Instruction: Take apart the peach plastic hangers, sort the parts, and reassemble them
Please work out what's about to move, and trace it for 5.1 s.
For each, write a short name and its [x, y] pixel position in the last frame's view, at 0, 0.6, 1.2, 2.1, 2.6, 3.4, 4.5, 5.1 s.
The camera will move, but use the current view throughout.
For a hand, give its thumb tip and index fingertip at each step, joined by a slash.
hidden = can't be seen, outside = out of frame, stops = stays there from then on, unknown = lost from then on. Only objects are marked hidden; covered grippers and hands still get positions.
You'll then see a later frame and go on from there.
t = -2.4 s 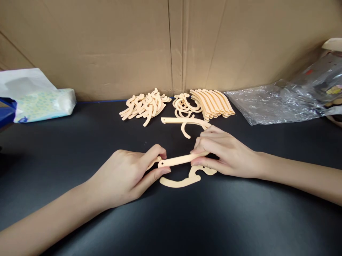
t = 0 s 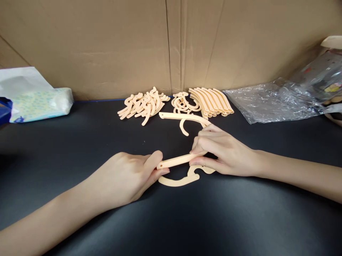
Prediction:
peach folding plastic hanger: [196, 145] [196, 146] [197, 147] [197, 141] [194, 148] [193, 146] [169, 164] [167, 161]
peach hanger extension piece: hidden hidden hidden [155, 130] [162, 136] [176, 150] [160, 138] [163, 139]
left hand: [166, 170]/[151, 177] [166, 169]/[165, 158] [170, 180]/[168, 158] [152, 150]/[166, 148] [142, 166]/[165, 169] [156, 169]/[174, 158] [155, 146]/[154, 164] [162, 151]/[166, 149]
right hand: [192, 162]/[201, 162] [191, 161]/[201, 162] [191, 162]/[201, 161] [189, 153]/[194, 144] [190, 165]/[195, 153] [192, 147]/[193, 143] [191, 164]/[184, 161] [190, 169]/[181, 166]

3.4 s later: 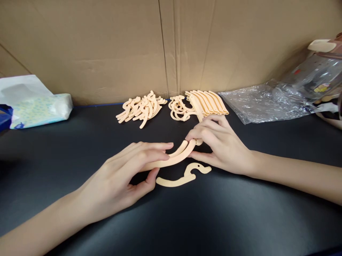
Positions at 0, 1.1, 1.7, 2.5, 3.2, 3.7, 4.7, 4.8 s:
peach folding plastic hanger: [188, 148] [166, 166] [164, 163] [140, 157] [139, 157] [139, 153] [148, 160] [149, 160]
peach hanger extension piece: [172, 152] [157, 141] [160, 141] [146, 138] [144, 139] [140, 139] [142, 140] [143, 139]
peach hanger extension piece: [185, 177] [185, 177] [185, 177] [141, 176] [198, 188] [198, 178] [211, 167] [211, 167]
left hand: [154, 170]/[170, 159] [152, 149]/[152, 166] [159, 153]/[163, 151] [140, 139]/[144, 141] [137, 142]/[146, 142] [170, 165]/[169, 161] [185, 179]/[190, 178] [186, 180]/[190, 178]
right hand: [187, 149]/[188, 144] [187, 165]/[180, 162] [186, 170]/[177, 167] [192, 158]/[185, 163] [195, 170]/[179, 182] [184, 181]/[200, 161] [204, 170]/[199, 170] [205, 171]/[200, 173]

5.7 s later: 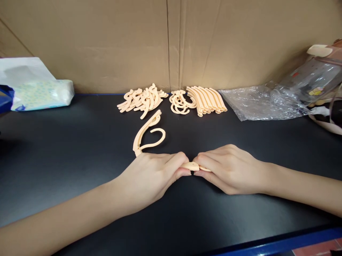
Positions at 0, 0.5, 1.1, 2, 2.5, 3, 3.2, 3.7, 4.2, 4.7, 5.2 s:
peach folding plastic hanger: [153, 146] [153, 145] [167, 157] [163, 157] [164, 158] [166, 155] [169, 158] [179, 169] [200, 179] [195, 176] [193, 174]
peach hanger extension piece: [150, 124] [155, 128] [159, 125] [154, 126] [151, 127] [164, 135] [168, 141] [173, 152] [184, 170] [178, 177] [177, 174]
peach hanger extension piece: [206, 169] [209, 164] [200, 145] [183, 161] [192, 167] [189, 155] [186, 154] [189, 152] [196, 159] [188, 161] [186, 160]
left hand: [187, 168]/[181, 174] [184, 167]/[182, 169] [175, 151]/[177, 144] [151, 130]/[160, 130] [152, 130]/[157, 120] [169, 138]/[169, 126] [164, 136]/[174, 131] [164, 148]/[181, 140] [175, 174]/[192, 152] [177, 190]/[196, 163] [182, 185]/[192, 160]
right hand: [198, 169]/[204, 174] [194, 171]/[197, 161] [200, 158]/[196, 160] [201, 170]/[196, 168] [205, 175]/[190, 172] [207, 157]/[188, 157] [202, 155]/[190, 147] [202, 150]/[195, 141] [205, 149]/[202, 149] [212, 157]/[207, 165] [213, 138]/[212, 150]

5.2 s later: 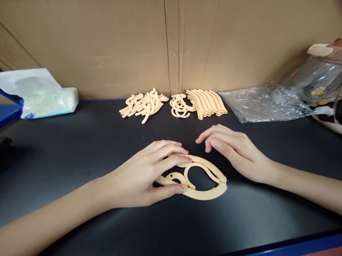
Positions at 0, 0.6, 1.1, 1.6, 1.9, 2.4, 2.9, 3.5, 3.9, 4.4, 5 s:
peach folding plastic hanger: [193, 178] [121, 137] [120, 133] [113, 134] stops
peach hanger extension piece: [177, 178] [108, 142] [108, 138] hidden hidden hidden [104, 138] stops
peach hanger extension piece: [186, 164] [112, 132] [111, 130] hidden hidden hidden [107, 129] stops
peach hanger extension piece: hidden [147, 110] [147, 110] [147, 110] [147, 110] [147, 108] [180, 138] [178, 143] stops
left hand: [183, 189]/[193, 164] [114, 146]/[117, 129] [115, 142]/[115, 125] [119, 123]/[126, 117] [147, 123]/[136, 127] [144, 117]/[141, 123] [168, 148]/[165, 152] [156, 125]/[156, 115] [160, 127]/[155, 114] [161, 127]/[157, 116] [160, 128]/[158, 116]
right hand: [212, 142]/[211, 154] [212, 145]/[222, 162] [206, 159]/[211, 170] [204, 159]/[206, 168] stops

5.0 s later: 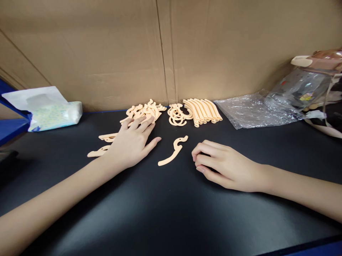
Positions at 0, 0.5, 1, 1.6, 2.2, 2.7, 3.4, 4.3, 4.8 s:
peach hanger extension piece: [175, 151] [175, 151] [175, 151] [175, 151] [175, 146] [178, 153] [178, 161] [183, 175] [185, 176]
peach hanger extension piece: hidden hidden [146, 122] [159, 144] [168, 147] [170, 151] [175, 160] [181, 175] [182, 176]
peach plastic hanger hook: hidden hidden hidden hidden hidden hidden [180, 110] [176, 96] [167, 153]
left hand: [159, 137]/[157, 125] [158, 136]/[158, 121] [161, 139]/[157, 124] [161, 157]/[174, 155] [161, 162]/[175, 157] [161, 157]/[173, 152] [161, 165]/[179, 164] [166, 181]/[186, 180] [166, 182]/[184, 182]
right hand: [199, 167]/[201, 174] [199, 167]/[201, 174] [198, 167]/[200, 174] [198, 166]/[199, 172] [195, 145]/[195, 149] [183, 113]/[188, 117] [184, 109]/[187, 116] [175, 95]/[181, 103] [171, 152]/[177, 158]

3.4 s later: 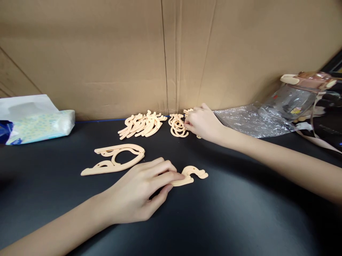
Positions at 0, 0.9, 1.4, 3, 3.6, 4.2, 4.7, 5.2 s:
peach hanger extension piece: [186, 178] [195, 196] [196, 196] [196, 192] [196, 192] [196, 192] [196, 192] [209, 203]
peach hanger extension piece: [184, 178] [192, 196] [194, 197] [194, 193] [194, 193] [194, 193] [194, 193] [205, 205]
peach plastic hanger hook: [184, 122] [182, 109] [175, 170] [186, 179] [186, 179] [186, 179] [186, 179] [194, 187]
pair of curved peach hanger arms: hidden hidden hidden [216, 119] [217, 119] [219, 119] [217, 113] [187, 159]
left hand: [169, 184]/[188, 182] [176, 203]/[198, 201] [176, 205]/[195, 203] [179, 208]/[200, 198] [178, 207]/[198, 198] [178, 207]/[199, 197] [178, 206]/[199, 198] [185, 225]/[208, 205]
right hand: [187, 121]/[190, 127] [180, 107]/[185, 114] [177, 167]/[183, 173] [216, 118]/[214, 113] [216, 119]/[216, 117] [215, 118]/[215, 114] [216, 115]/[215, 104] [191, 157]/[177, 146]

